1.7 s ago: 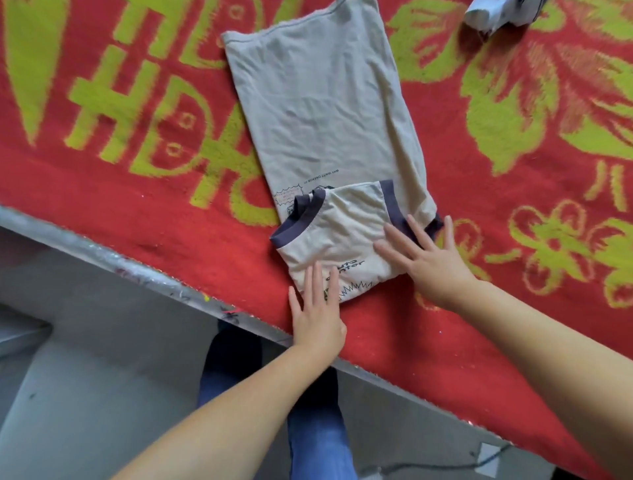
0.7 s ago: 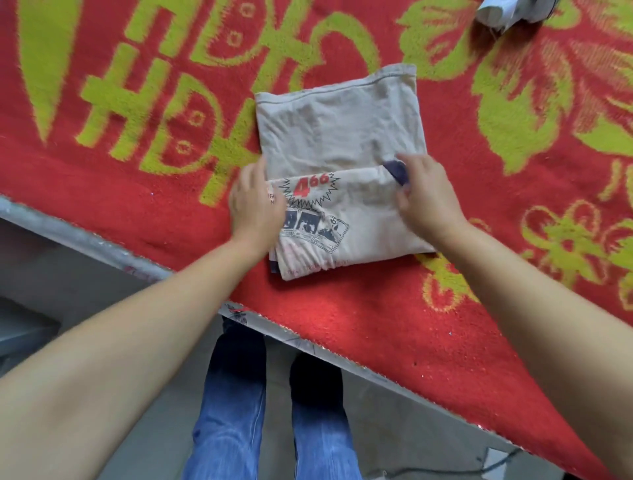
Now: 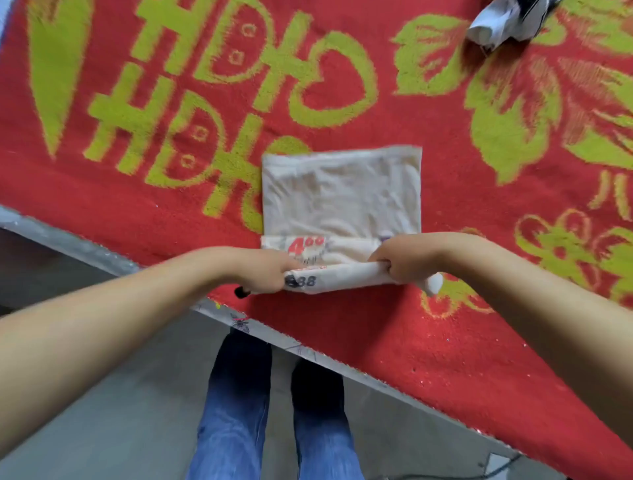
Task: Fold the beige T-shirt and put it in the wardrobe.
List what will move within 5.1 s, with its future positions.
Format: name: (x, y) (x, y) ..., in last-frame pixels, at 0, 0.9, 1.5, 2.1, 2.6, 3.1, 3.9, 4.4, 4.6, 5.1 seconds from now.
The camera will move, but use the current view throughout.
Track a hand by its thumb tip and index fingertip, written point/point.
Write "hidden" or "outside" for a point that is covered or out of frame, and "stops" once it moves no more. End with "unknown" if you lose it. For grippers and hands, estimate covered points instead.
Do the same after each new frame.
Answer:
beige T-shirt with dark trim: (341, 223) (333, 202) (336, 203) (338, 203) (331, 202) (335, 208) (336, 199) (329, 200) (272, 210) outside
left hand: (279, 280)/(304, 290) (300, 253)/(312, 205) (253, 172)/(255, 183) (254, 155)/(250, 168) (267, 230)/(261, 238) (257, 232)/(249, 236) (330, 260)/(325, 199) (271, 217)/(302, 179) (200, 226)/(231, 165) outside
right hand: (396, 266)/(379, 279) (369, 247)/(342, 202) (418, 162)/(416, 178) (427, 145)/(424, 164) (406, 217)/(408, 235) (421, 218)/(422, 228) (338, 259)/(330, 205) (373, 205)/(347, 184) (336, 196)/(296, 168) outside

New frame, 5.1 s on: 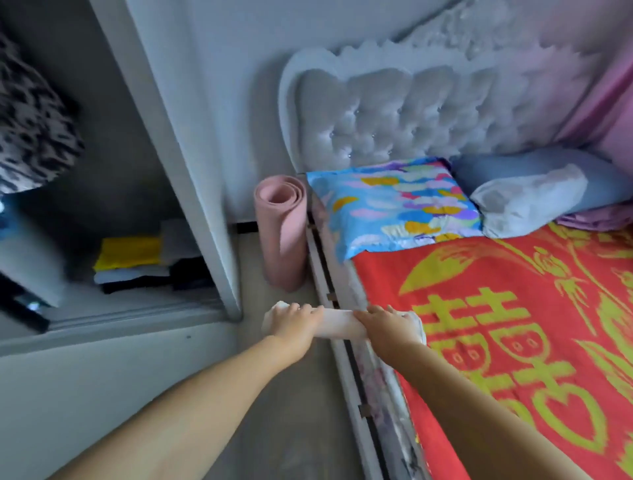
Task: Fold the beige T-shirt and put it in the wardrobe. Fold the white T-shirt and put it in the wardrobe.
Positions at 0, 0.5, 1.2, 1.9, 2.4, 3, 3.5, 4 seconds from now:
beige T-shirt with dark trim: (341, 324) (66, 301) (90, 232) (135, 250) (122, 240) (122, 240) (122, 240) hidden
left hand: (297, 333)/(315, 307) (9, 316)/(44, 287) (56, 236)/(77, 228) (121, 265)/(129, 251) (113, 235)/(122, 228) (53, 118)/(63, 125) (107, 103)/(110, 112) (193, 181)/(196, 187)
right hand: (377, 333)/(355, 312) (104, 293)/(80, 294) (114, 229)/(101, 226) (149, 267)/(140, 252) (130, 231)/(134, 228) (89, 123)/(103, 123) (112, 115)/(129, 111) (213, 185)/(232, 184)

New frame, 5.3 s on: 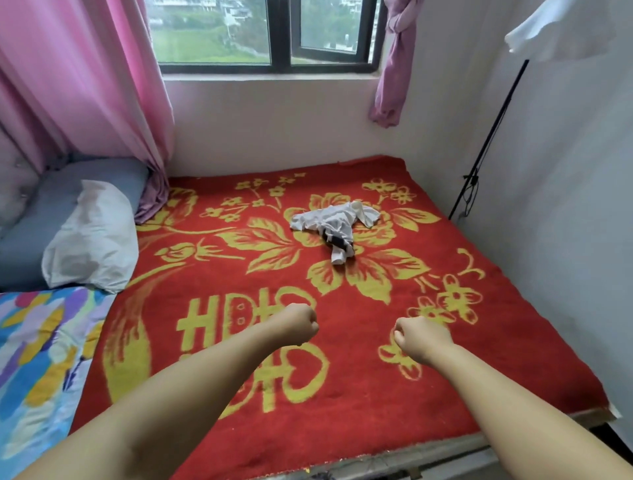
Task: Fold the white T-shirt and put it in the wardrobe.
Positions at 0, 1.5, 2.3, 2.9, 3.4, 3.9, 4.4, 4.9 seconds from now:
white T-shirt with black letters: (336, 221) (342, 236) (342, 257) (354, 170) (335, 165) (352, 146) (345, 156) (352, 152)
left hand: (310, 322)/(310, 333) (335, 274)/(339, 266) (321, 262)/(328, 248) (305, 78)/(301, 88) (313, 23)/(300, 33) outside (313, 42)/(316, 51) outside
right hand: (397, 327)/(397, 331) (362, 297)/(362, 291) (350, 242)/(348, 246) (366, 37)/(366, 40) (396, 65)/(414, 69) (366, 29)/outside (427, 7)/(413, 14) (379, 12)/outside

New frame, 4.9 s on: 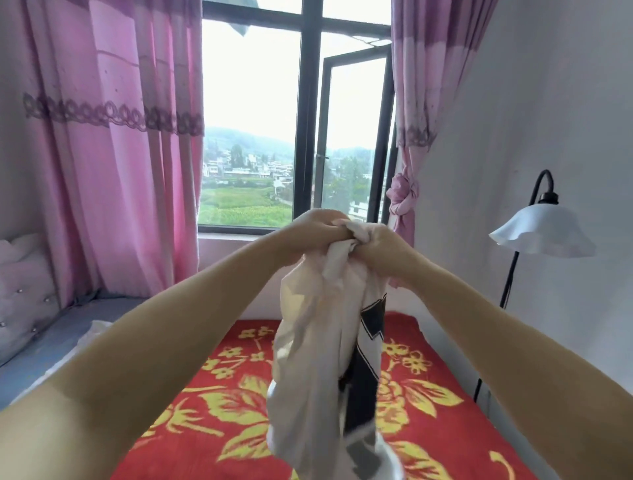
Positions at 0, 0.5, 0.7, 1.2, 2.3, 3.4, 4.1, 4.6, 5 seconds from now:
white T-shirt with black letters: (328, 356) (331, 360) (322, 375) (335, 365) (321, 386) (312, 374) (357, 382) (331, 409) (330, 402)
left hand: (357, 237)/(358, 234) (328, 240)/(335, 245) (356, 252)/(356, 254) (307, 229)/(308, 240) (276, 260)/(287, 265) (251, 270)/(272, 269) (278, 259)/(277, 272) (279, 264)/(269, 283) (282, 259)/(285, 280)
right hand: (349, 246)/(335, 229) (386, 282)/(383, 249) (346, 262)/(339, 261) (341, 255)/(352, 213) (364, 269)/(352, 270) (419, 266)/(400, 271) (431, 281)/(421, 283) (423, 297)/(420, 302) (376, 254)/(372, 267)

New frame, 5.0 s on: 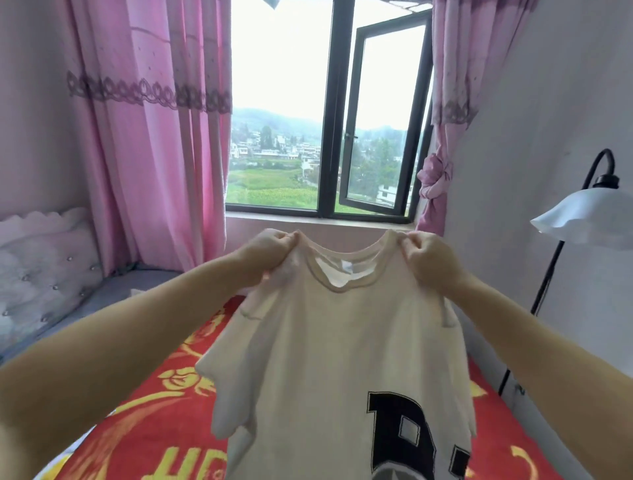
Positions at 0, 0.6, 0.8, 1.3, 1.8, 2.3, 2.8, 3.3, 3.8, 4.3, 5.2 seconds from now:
white T-shirt with black letters: (346, 381) (344, 377) (331, 369) (307, 340) (297, 327) (336, 363) (380, 315) (298, 468) outside outside outside
left hand: (301, 236)/(304, 258) (354, 268)/(352, 255) (342, 241)/(342, 248) (325, 203)/(325, 213) (309, 204)/(304, 210) (285, 246)/(288, 250) (307, 241)/(322, 242) outside outside outside outside
right hand: (400, 235)/(396, 249) (363, 260)/(334, 246) (370, 289)/(362, 282) (371, 316)/(353, 280) (354, 302)/(357, 320) (390, 338)/(387, 330) (477, 289)/(478, 298) outside outside outside outside

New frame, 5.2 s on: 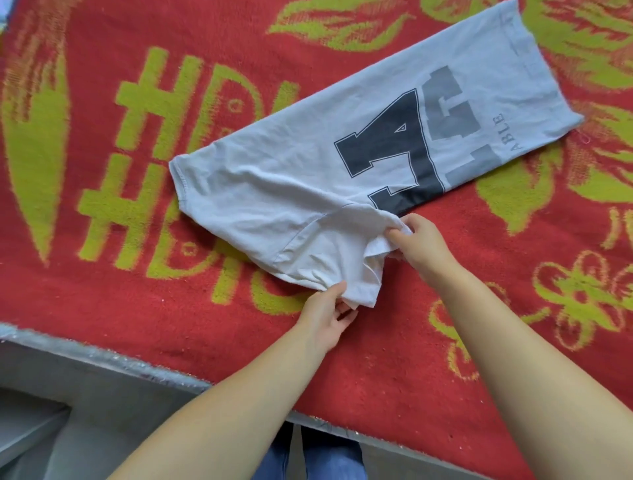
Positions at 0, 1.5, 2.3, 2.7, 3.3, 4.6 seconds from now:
white T-shirt with black letters: (361, 163) (367, 156) (376, 168) (385, 166) (361, 243) (373, 220)
left hand: (347, 287)/(347, 283) (211, 183)/(204, 179) (259, 122)/(267, 138) (248, 217)/(293, 194) (248, 319)/(266, 320) (314, 204)/(305, 199)
right hand: (387, 234)/(392, 236) (278, 270)/(255, 237) (358, 262)/(359, 247) (296, 271)/(300, 224) (361, 368)/(323, 334) (431, 254)/(445, 250)

